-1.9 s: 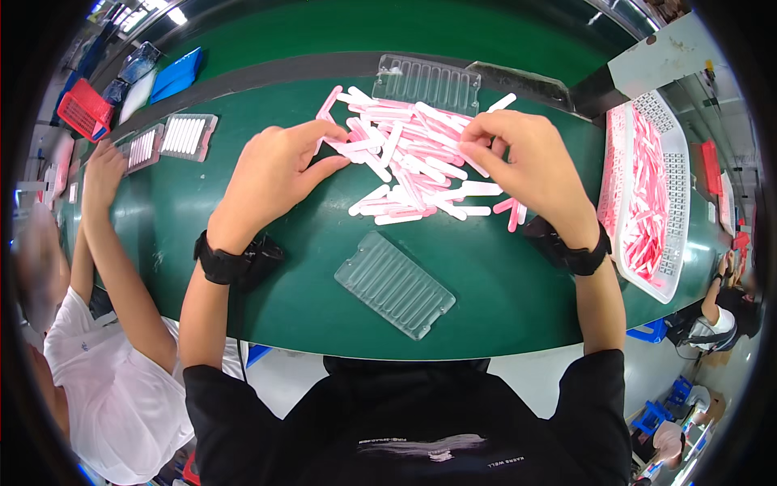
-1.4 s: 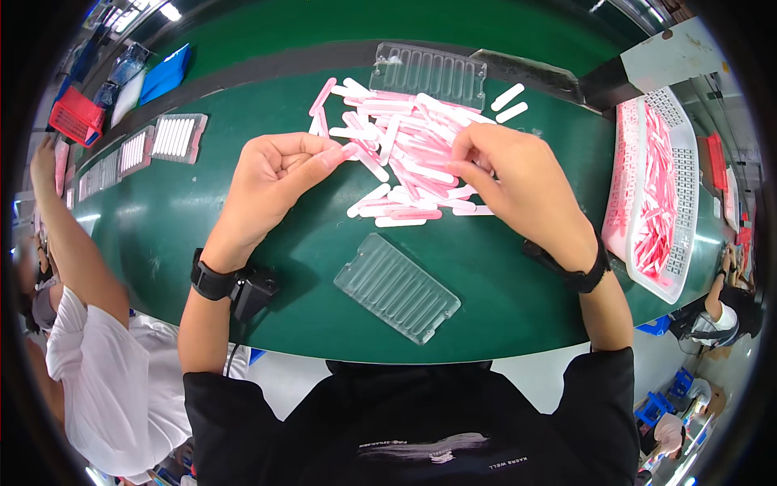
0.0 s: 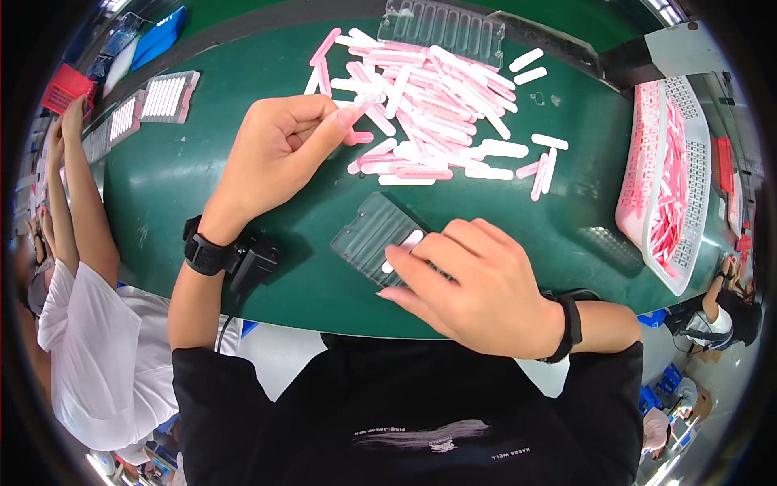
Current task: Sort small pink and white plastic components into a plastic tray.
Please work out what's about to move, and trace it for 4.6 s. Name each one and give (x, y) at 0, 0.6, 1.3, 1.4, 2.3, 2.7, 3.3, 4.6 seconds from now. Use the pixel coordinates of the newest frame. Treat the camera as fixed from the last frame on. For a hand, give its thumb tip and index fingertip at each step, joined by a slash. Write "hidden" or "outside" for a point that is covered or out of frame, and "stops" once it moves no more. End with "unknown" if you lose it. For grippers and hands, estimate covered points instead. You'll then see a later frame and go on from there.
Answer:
clear slotted plastic tray: (388, 247) (400, 199) stops
pink and white plastic stick: (404, 250) (397, 197) (403, 190) (402, 190) (400, 191) (403, 194) stops
pink and white plastic stick: (357, 111) (366, 145) (382, 175) (381, 173) (377, 184) (378, 188) (375, 197) (375, 197)
pink and white plastic stick: hidden hidden hidden hidden (506, 148) (506, 148) (502, 150) (497, 81)
left hand: (347, 117)/(337, 148) (354, 165)/(317, 187) (374, 208)/(382, 147) (375, 205)/(382, 145) (376, 186)/(351, 186) (360, 239)/(371, 188) (310, 139)/(305, 133) (332, 134)/(322, 139)
right hand: (400, 302)/(404, 261) (428, 237)/(415, 220) (437, 239)/(410, 219) (437, 239)/(410, 219) (436, 239)/(411, 219) (434, 240)/(434, 236) (537, 165)/(531, 152) (499, 94)/(502, 97)

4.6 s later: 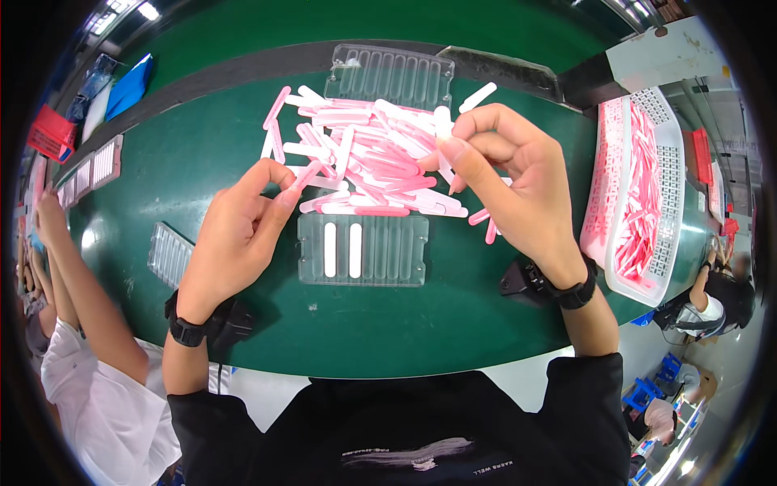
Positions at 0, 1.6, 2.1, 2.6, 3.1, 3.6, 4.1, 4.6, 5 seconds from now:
pink and white plastic stick: (303, 180) (318, 262) stops
pink and white plastic stick: (443, 131) (385, 258) (382, 267) stops
pink and white plastic stick: hidden (294, 171) (290, 165) (286, 161) (284, 149) (304, 191) (350, 231) (353, 234) (321, 213)
pink and white plastic stick: hidden hidden (409, 183) (402, 177) (403, 178) (394, 182) (391, 242) (365, 261) (370, 209)
left hand: (291, 194)/(283, 199) (308, 270)/(315, 236) (275, 177)/(266, 181) (275, 167)/(269, 176) (274, 168)/(266, 181) (285, 184)/(293, 183) (343, 221)/(347, 219) (336, 223)/(339, 220) (313, 202)/(314, 206)
right hand: (443, 148)/(449, 147) (418, 291)/(419, 270) (430, 195)/(435, 185) (436, 175)/(443, 170) (433, 175)/(427, 175) (421, 196)/(427, 189) (389, 254)/(387, 243) (384, 251)/(371, 239) (402, 217)/(378, 201)

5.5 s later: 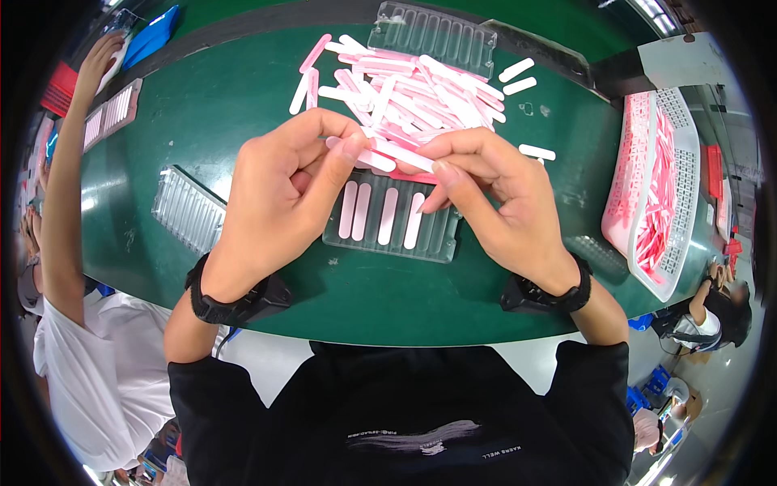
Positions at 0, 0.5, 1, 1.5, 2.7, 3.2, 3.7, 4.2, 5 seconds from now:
pink and white plastic stick: (362, 154) (376, 210) stops
pink and white plastic stick: (407, 156) (431, 193) (418, 198) (416, 201) (434, 211) stops
pink and white plastic stick: hidden hidden hidden hidden (349, 125) (354, 118) (358, 119) (354, 117) (405, 194)
pink and white plastic stick: hidden hidden hidden hidden hidden hidden (414, 110) (427, 134) (443, 210)
left hand: (354, 142)/(352, 149) (379, 209)/(378, 188) (366, 264)/(373, 215) (358, 206)/(348, 191) (336, 133)/(329, 140) (335, 131)/(342, 139) (341, 129)/(348, 137) (343, 128)/(345, 148) (392, 261)/(406, 211)
right hand: (442, 172)/(423, 156) (459, 209)/(450, 198) (448, 252)/(442, 218) (457, 254)/(428, 215) (421, 142)/(427, 125) (437, 130)/(441, 121) (451, 119)/(427, 110) (456, 162)/(451, 151) (473, 254)/(466, 210)

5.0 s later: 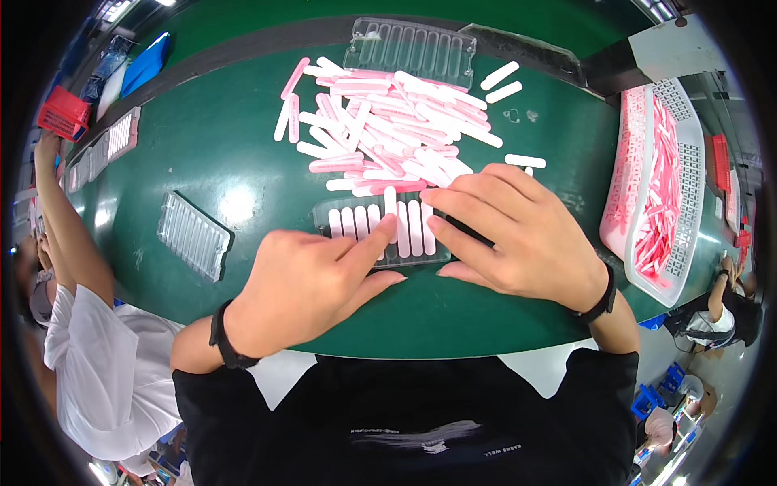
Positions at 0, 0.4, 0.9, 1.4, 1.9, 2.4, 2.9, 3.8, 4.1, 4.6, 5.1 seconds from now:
clear slotted plastic tray: (384, 232) (383, 232) (311, 173) (164, 112) (159, 114) (159, 114) (159, 114) hidden hidden hidden hidden
clear slotted plastic tray: (194, 236) (194, 236) (194, 236) (211, 254) (343, 278) (355, 276) (355, 276) (355, 276) (355, 276) (355, 276) (358, 270)
pink and white plastic stick: (391, 211) (389, 230) (316, 169) hidden hidden hidden hidden hidden hidden hidden hidden
pink and white plastic stick: hidden hidden hidden hidden hidden (340, 157) (380, 195) (369, 183) (362, 182) (373, 261) (379, 249)
pink and white plastic stick: hidden hidden hidden hidden hidden hidden (401, 189) (403, 196) (407, 195) (403, 255) (401, 254)
left hand: (380, 277)/(390, 229) (377, 276)/(386, 241) (318, 267)/(319, 227) (225, 296)/(210, 219) (365, 318)/(337, 247) (325, 168)/(315, 150) (357, 204)/(347, 207) (349, 198)/(360, 197) (331, 196)/(345, 176) (344, 243)/(373, 236) (358, 317)/(369, 271)
right hand: (461, 267)/(449, 225) (452, 267)/(451, 229) (379, 212)/(383, 167) (185, 121)/(186, 81) (225, 118)/(244, 80) (456, 148)/(463, 150) (410, 211)/(407, 189) (420, 196)/(412, 172) (422, 195)/(415, 174) (408, 253)/(407, 235) (421, 307)/(419, 283)

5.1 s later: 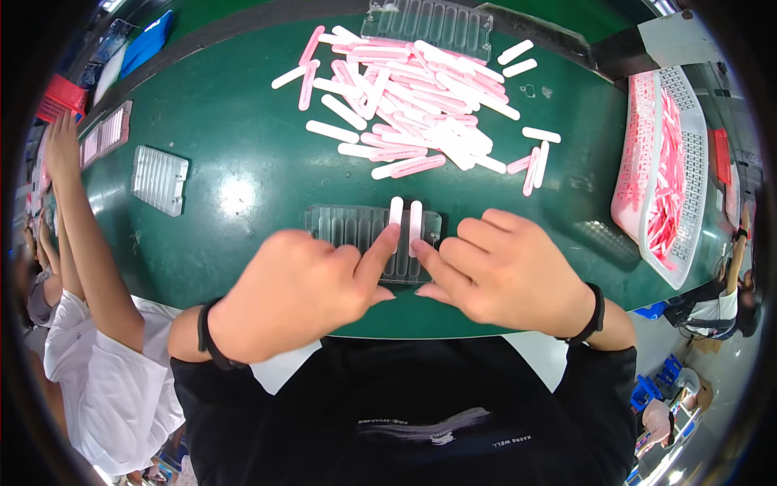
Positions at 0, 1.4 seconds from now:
clear slotted plastic tray: (373, 243) (388, 221)
pink and white plastic stick: (415, 228) (434, 222)
pink and white plastic stick: (397, 168) (362, 162)
pink and white plastic stick: (418, 166) (399, 157)
left hand: (372, 294)/(383, 245) (369, 168)/(349, 153)
right hand: (438, 283)/(437, 258) (411, 168)/(432, 150)

